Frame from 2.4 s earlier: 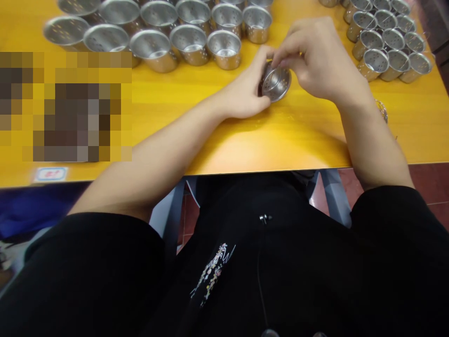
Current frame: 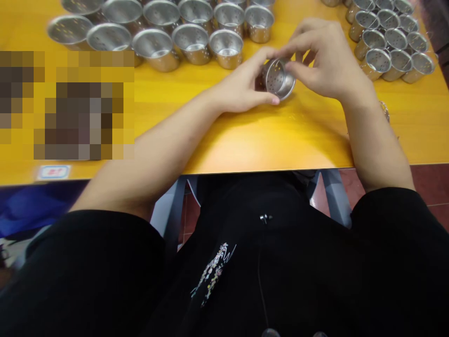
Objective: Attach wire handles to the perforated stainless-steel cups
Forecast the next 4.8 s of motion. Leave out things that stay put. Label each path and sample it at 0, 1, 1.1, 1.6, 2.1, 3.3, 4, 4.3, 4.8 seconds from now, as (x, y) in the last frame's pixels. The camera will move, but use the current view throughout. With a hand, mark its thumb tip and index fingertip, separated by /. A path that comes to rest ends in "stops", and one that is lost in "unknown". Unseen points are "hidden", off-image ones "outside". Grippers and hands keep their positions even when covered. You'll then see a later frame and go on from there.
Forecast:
perforated steel cup: (279, 80) (280, 69) (280, 69) (275, 67) (272, 67) (275, 75) (278, 77) stops
left hand: (276, 101)/(288, 55) (286, 87)/(285, 48) (286, 86)/(283, 49) (283, 87)/(286, 51) (288, 96)/(296, 59) (289, 85)/(290, 54) (284, 85)/(286, 71) (285, 87)/(290, 67) (293, 104)/(295, 66)
right hand: (288, 71)/(270, 62) (275, 65)/(271, 60) (270, 70)/(270, 73) (273, 61)/(280, 75) (279, 60)/(281, 69) (274, 53)/(289, 87) (274, 61)/(287, 78) (266, 54)/(297, 79) (282, 68)/(294, 95)

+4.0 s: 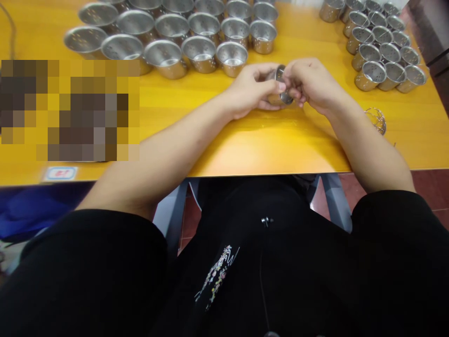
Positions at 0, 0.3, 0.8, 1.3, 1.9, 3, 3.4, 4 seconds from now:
perforated steel cup: (280, 85) (279, 87) (279, 88) (279, 86) (278, 82) (273, 84) (276, 89) (269, 80)
left hand: (286, 93)/(288, 80) (287, 95)/(291, 77) (294, 111)/(296, 76) (292, 111)/(290, 75) (295, 101)/(290, 67) (294, 104)/(285, 70) (290, 111)/(283, 76) (272, 96)/(283, 65)
right hand: (276, 71)/(289, 86) (269, 65)/(298, 87) (284, 78)/(295, 102) (283, 90)/(293, 103) (276, 77)/(298, 99) (271, 85)/(290, 73) (269, 91)/(284, 78) (289, 50)/(300, 60)

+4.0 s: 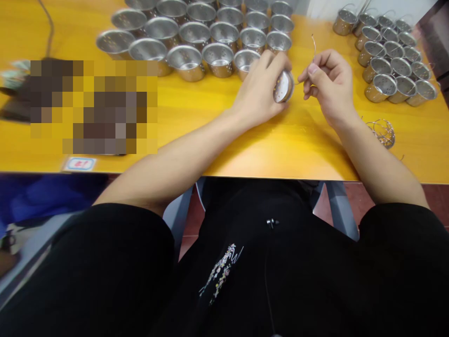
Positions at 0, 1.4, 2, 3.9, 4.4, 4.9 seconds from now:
curved wire handle: (314, 54) (308, 63) (301, 73) (291, 102) (302, 76) (294, 95)
left hand: (283, 102)/(296, 74) (286, 82)/(289, 64) unknown
right hand: (304, 61)/(313, 70) (303, 66)/(310, 73) (299, 70)/(298, 87) (285, 84)/(292, 108) (297, 69)/(294, 87) (287, 72)/(298, 102)

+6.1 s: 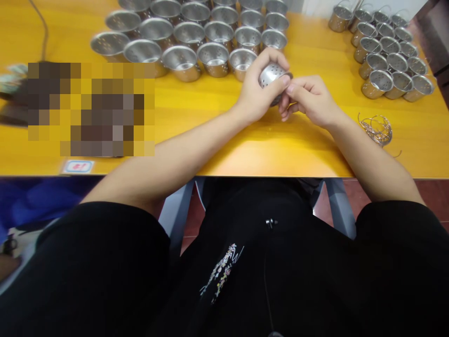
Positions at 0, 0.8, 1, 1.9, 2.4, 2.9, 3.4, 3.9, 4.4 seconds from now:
curved wire handle: (290, 107) (291, 85) (290, 87) (295, 84) (291, 83) stops
left hand: (288, 83)/(284, 72) (300, 96)/(293, 65) unknown
right hand: (269, 85)/(287, 105) (281, 79)/(292, 82) (276, 84)/(289, 86) (282, 73)/(295, 77) (278, 79)/(291, 84) (287, 83)/(289, 87) (286, 84)/(287, 92) (285, 86)/(289, 93) (280, 87)/(288, 94)

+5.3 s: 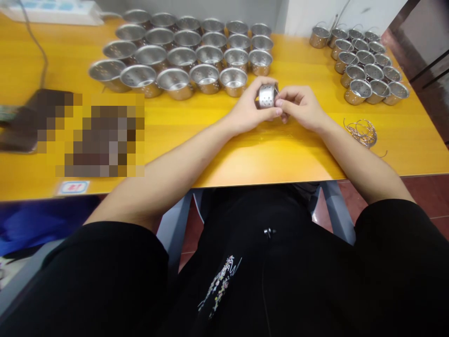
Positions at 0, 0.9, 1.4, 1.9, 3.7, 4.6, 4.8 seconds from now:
perforated steel cup: (267, 95) (266, 93) (266, 93) (270, 91) (323, 47) stops
curved wire handle: (279, 98) (278, 95) (282, 92) (286, 92) (324, 37) stops
left hand: (286, 114)/(271, 91) (286, 111)/(273, 83) (282, 110)/(275, 80) (287, 101)/(274, 80) (277, 120)/(280, 98) (279, 133)/(285, 124) (278, 129)/(282, 124)
right hand: (271, 102)/(277, 107) (274, 93)/(277, 94) (280, 87)/(279, 75) unknown

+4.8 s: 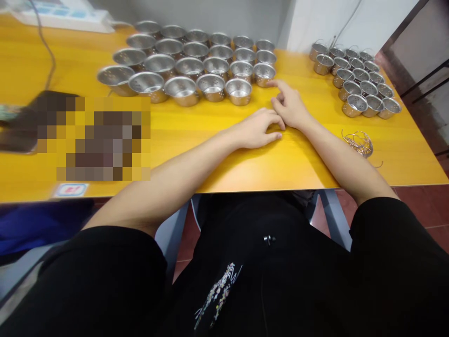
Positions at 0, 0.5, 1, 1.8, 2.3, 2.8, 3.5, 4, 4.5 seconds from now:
perforated steel cup: (264, 75) (264, 75) (264, 75) (264, 78) (280, 143) stops
left hand: (279, 137)/(283, 132) (276, 133)/(282, 129) (277, 133)/(283, 129) (277, 134)/(283, 130) (288, 123)/(284, 95) (287, 131)/(290, 120) (285, 131)/(289, 127) stops
right hand: (262, 99)/(263, 89) (264, 96)/(267, 83) (263, 97)/(266, 85) (268, 92)/(262, 85) (315, 93)/(304, 90) (335, 112)/(340, 115) (342, 128)/(338, 119) (339, 127)/(337, 116) (344, 116)/(344, 109)

